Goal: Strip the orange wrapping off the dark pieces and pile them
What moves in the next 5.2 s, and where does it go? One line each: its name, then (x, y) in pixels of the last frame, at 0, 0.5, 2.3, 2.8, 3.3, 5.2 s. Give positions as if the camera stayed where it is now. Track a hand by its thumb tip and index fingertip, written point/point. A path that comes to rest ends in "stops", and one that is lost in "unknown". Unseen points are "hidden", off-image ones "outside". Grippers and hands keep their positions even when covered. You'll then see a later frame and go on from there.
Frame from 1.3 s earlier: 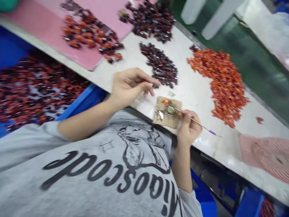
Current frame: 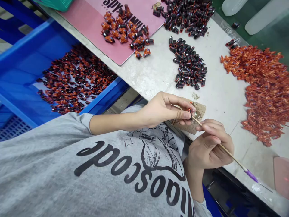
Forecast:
wooden stick with purple end: (228, 152) (245, 154) (279, 167) (260, 127) (259, 141) hidden
dark plastic piece: (191, 115) (191, 124) (188, 118) (191, 113) (197, 114) (188, 138)
orange plastic piece: hidden hidden hidden hidden (239, 106) (193, 137)
left hand: (200, 117)/(194, 112) (201, 131)/(198, 119) (190, 123)/(194, 116) (190, 117)/(197, 110) (205, 124)/(210, 109) unknown
right hand: (214, 135)/(202, 127) (229, 139)/(208, 134) (287, 136)/(271, 140) (245, 120)/(243, 123) (253, 105)/(235, 107) (182, 124)/(182, 132)

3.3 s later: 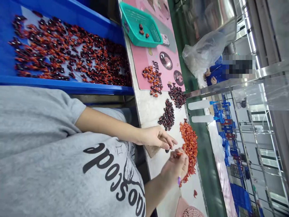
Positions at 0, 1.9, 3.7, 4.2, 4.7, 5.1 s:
wooden stick with purple end: (179, 175) (175, 178) hidden (187, 185) (173, 175) (175, 176)
dark plastic piece: (167, 150) (170, 160) (172, 142) (171, 151) (170, 164) (171, 164)
orange plastic piece: (179, 154) (171, 160) (173, 144) (170, 142) (171, 165) hidden
left hand: (170, 156)/(171, 150) (178, 171)/(166, 161) (167, 144)/(172, 140) (166, 144)/(167, 141) (171, 178)/(163, 165) (171, 182)/(163, 167)
right hand: (183, 156)/(177, 154) (161, 152)/(165, 155) unknown

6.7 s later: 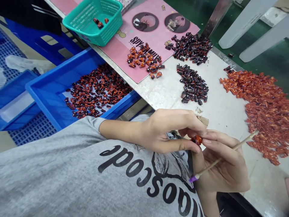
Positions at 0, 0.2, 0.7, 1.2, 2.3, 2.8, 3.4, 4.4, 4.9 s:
wooden stick with purple end: (227, 156) (227, 154) (234, 149) (242, 156) (221, 146) (228, 150) (232, 154) (239, 137) (237, 138)
dark plastic piece: (195, 140) (196, 137) (188, 114) hidden (162, 84) stops
orange plastic piece: (198, 140) (199, 135) (191, 113) hidden (164, 84) stops
dark plastic piece: hidden hidden hidden hidden (188, 106) (192, 116) (196, 124) (195, 129) (196, 130)
left hand: (200, 152)/(202, 141) (196, 137)/(198, 135) (187, 104)/(186, 108) (169, 85)/(170, 84) (194, 112)/(195, 105) (198, 118)/(199, 113) (202, 124)/(200, 119) (201, 134)/(202, 125) (201, 136)/(203, 126)

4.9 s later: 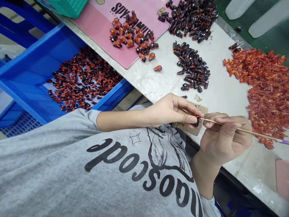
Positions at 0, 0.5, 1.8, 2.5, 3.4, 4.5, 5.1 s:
wooden stick with purple end: (244, 130) (246, 135) (250, 150) (223, 147) (224, 142) (239, 143) (255, 156)
dark plastic piece: (196, 122) (196, 122) (223, 128) (215, 122) (211, 124) (210, 114) hidden
orange plastic piece: hidden hidden (235, 126) (218, 123) (213, 124) (207, 111) hidden
left hand: (201, 128)/(204, 117) (204, 128)/(203, 117) (227, 134)/(230, 124) (216, 125)/(219, 119) (220, 121)/(210, 125) (219, 106)/(202, 116) (163, 66)/(164, 66)
right hand: (235, 119)/(216, 123) (232, 121)/(217, 125) (233, 128)/(242, 127) (210, 126)/(222, 122) (206, 122)/(210, 121) (214, 121)/(243, 112) (263, 137)/(247, 121)

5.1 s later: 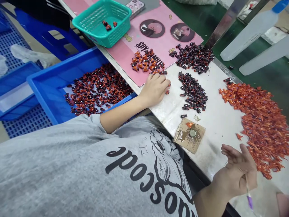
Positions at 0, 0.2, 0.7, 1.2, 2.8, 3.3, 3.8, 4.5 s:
wooden stick with purple end: (247, 181) (236, 173) (213, 158) (212, 156) hidden hidden hidden (222, 158)
dark plastic piece: hidden hidden hidden (187, 94) (183, 91) (185, 88) (190, 98) (202, 122)
left hand: (169, 88)/(169, 87) (181, 96)/(182, 93) (183, 97)/(188, 97) (183, 97)/(188, 96) (184, 84)/(191, 85) (187, 78)/(188, 85) (205, 93)/(202, 93) (205, 128)/(202, 120)
right hand: (251, 161)/(238, 145) (236, 154)/(215, 142) (203, 138)/(192, 140) (204, 137)/(192, 139) unknown

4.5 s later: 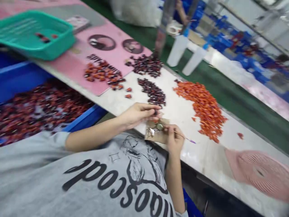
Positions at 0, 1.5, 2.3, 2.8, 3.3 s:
wooden stick with purple end: (180, 134) (176, 131) (174, 132) (178, 131) (177, 131)
dark plastic piece: (157, 111) (143, 113) (152, 121) (153, 124) (153, 126)
left hand: (159, 115)/(157, 110) (147, 116)/(147, 112) (156, 121)/(157, 118) (156, 126)/(157, 121) (158, 128)/(160, 123)
right hand: (169, 125)/(163, 129) (164, 123)/(160, 129) (164, 123)/(159, 125) (162, 123)/(158, 128) (167, 122)/(163, 126)

